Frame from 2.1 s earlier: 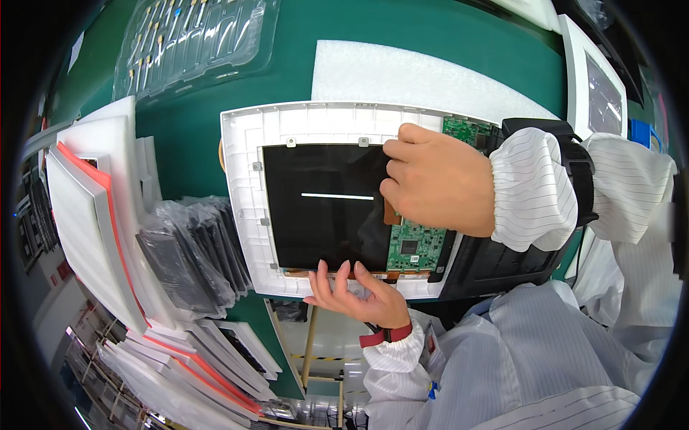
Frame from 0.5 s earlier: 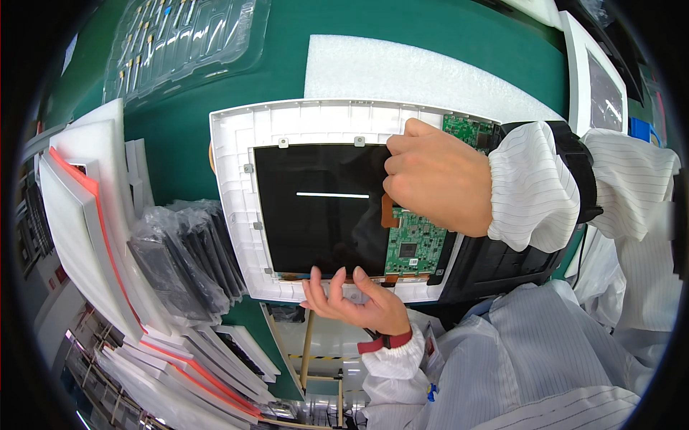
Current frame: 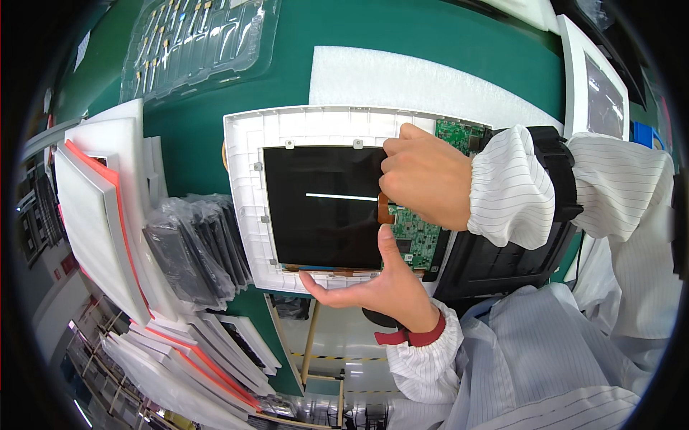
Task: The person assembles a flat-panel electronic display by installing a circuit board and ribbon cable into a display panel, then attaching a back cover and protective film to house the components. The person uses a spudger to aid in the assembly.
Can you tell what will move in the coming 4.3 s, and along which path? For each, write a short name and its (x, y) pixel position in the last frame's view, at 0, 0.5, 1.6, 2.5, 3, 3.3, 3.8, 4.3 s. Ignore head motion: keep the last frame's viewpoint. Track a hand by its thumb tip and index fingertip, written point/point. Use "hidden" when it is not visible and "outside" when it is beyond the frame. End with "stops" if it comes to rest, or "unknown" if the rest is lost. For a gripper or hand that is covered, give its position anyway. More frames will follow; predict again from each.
white-framed display panel: (342, 202) (342, 202) (342, 202) (352, 200) (358, 199) (357, 203) (345, 206) (358, 195)
large black back cover: (506, 236) (506, 236) (506, 236) (498, 211) (535, 222) (554, 258) (348, 196) (357, 188)
left hand: (383, 227)/(306, 266) (392, 214)/(310, 253) (391, 215)/(312, 253) (292, 251)/(260, 223) (288, 250)/(260, 223) (285, 254)/(259, 227) (257, 248)/(229, 214) (253, 214)/(239, 199)
right hand: (410, 210)/(403, 208) (402, 219)/(391, 219) (412, 177)/(398, 167) (529, 280)/(521, 278) (543, 313)/(549, 308) (498, 377)/(528, 375) (344, 323)/(346, 311) (446, 218)/(468, 200)

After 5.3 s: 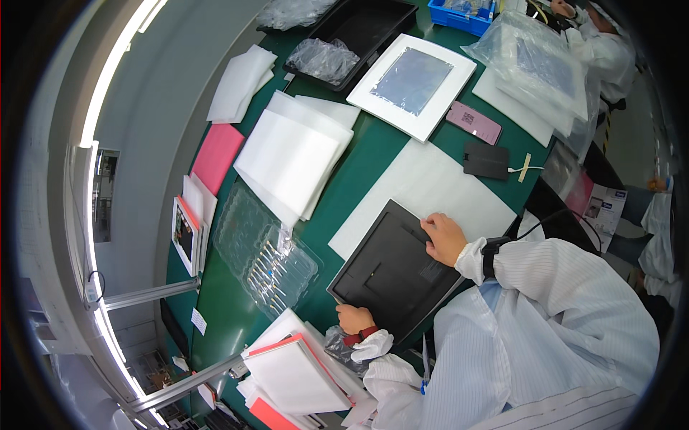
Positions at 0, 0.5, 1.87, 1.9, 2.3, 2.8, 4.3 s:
white-framed display panel: (396, 269) (392, 274) (422, 247) stops
large black back cover: (396, 269) (393, 274) (422, 245) stops
left hand: (354, 310)/(346, 310) (348, 308)/(333, 308) (355, 422)/(354, 424) (355, 420)/(355, 423) (371, 356)/(357, 356) (387, 295)/(380, 290) (397, 287)/(385, 288)
right hand: (432, 241)/(425, 223) (426, 242)/(421, 226) (453, 215)/(437, 194) (453, 215)/(437, 195) (471, 218)/(457, 199) (483, 236)/(475, 216) (493, 184)/(488, 154)

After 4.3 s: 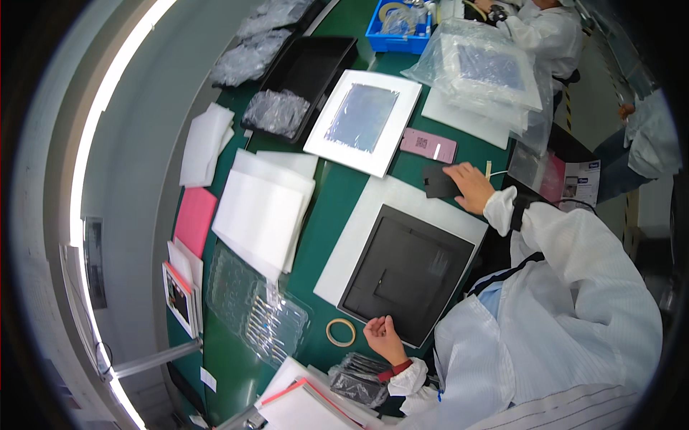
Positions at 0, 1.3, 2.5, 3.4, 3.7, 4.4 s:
small black cover plate: (442, 181) (447, 180) (436, 178) (420, 296) (406, 289) (401, 290)
white charging cable: (495, 174) (475, 182) (471, 181) (478, 180) stops
left hand: (387, 317)/(377, 320) (444, 217)/(429, 209) (420, 186)/(406, 184) (430, 316)/(424, 310) (424, 308)/(416, 302) (422, 306)/(390, 308)
right hand: (460, 199)/(448, 172) (477, 185)/(478, 180) (473, 182)/(480, 179) (427, 292)/(432, 287) (418, 285)/(411, 272) (424, 292)/(404, 272)

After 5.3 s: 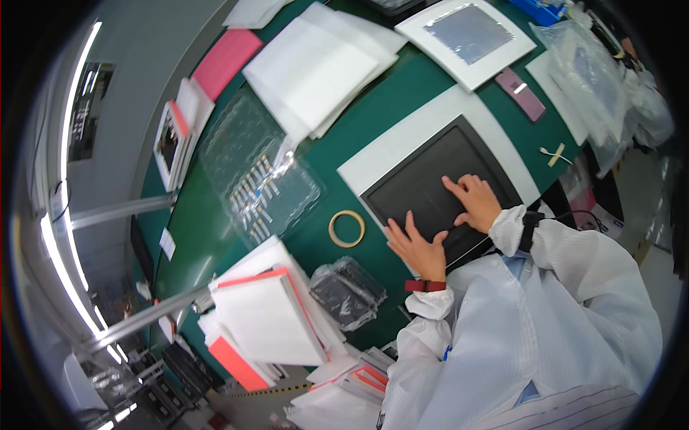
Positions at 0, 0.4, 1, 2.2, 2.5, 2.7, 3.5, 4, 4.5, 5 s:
white-framed display panel: (441, 193) (438, 198) (443, 197) (396, 136) (418, 163) (416, 159) (414, 155) (414, 155) (412, 152) (408, 150)
left hand: (441, 234)/(407, 217) (415, 252)/(396, 251) (402, 246)/(392, 250) (333, 208)/(330, 199) (354, 208)/(360, 209) (357, 201)/(362, 206) (372, 213)/(362, 211) (379, 217)/(366, 209) (375, 209)/(366, 206) (370, 208)/(363, 202)
right hand: (458, 221)/(445, 181) (465, 210)/(460, 173) (487, 170)/(497, 166) (455, 97)/(446, 86) (464, 123)/(460, 124) (463, 126)/(459, 123) (474, 152)/(478, 133) (478, 177)/(476, 133) (480, 174)/(477, 131) (475, 171)/(473, 130)

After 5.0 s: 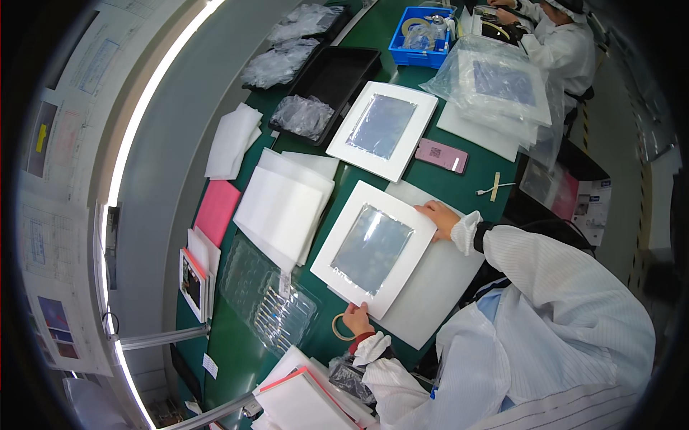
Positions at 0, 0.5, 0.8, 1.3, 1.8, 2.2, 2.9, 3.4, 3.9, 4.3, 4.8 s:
white-framed display panel: (372, 249) (372, 248) (373, 248) (372, 248) (370, 249) (366, 247) (368, 253) (369, 248) (355, 245) (292, 214) (288, 211)
left hand: (364, 303)/(358, 300) (366, 303)/(355, 301) (369, 306)/(362, 306) (366, 301)/(366, 305) (367, 299)/(368, 302) (367, 301)/(359, 303) (357, 303)/(346, 309) (359, 301)/(359, 303) (353, 306)/(342, 301) (293, 270)/(287, 266) (342, 221)/(332, 215)
right hand: (434, 240)/(418, 208) (434, 241)/(417, 207) (435, 240)/(420, 208) (436, 240)/(420, 209) (433, 239)/(418, 209) (429, 237)/(416, 208) (419, 193)/(422, 186) (413, 216)/(412, 213) (410, 210)/(404, 204) (334, 181)/(331, 177) (393, 107)/(389, 98)

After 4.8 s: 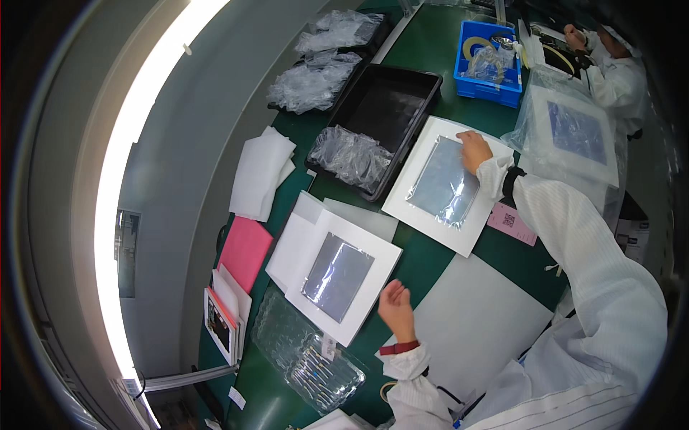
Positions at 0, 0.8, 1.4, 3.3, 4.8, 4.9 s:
white-framed display panel: (446, 183) (444, 183) (455, 181) (463, 342) stops
left hand: (399, 292)/(388, 284) (439, 249)/(426, 243) (450, 248)/(430, 239) (464, 379)/(445, 384) (424, 340)/(414, 336) (424, 339)/(415, 335)
right hand: (459, 155)/(454, 141) (452, 130)/(459, 127) (451, 132)/(459, 131) (490, 282)/(486, 275) (444, 327)/(432, 326) (447, 326)/(432, 325)

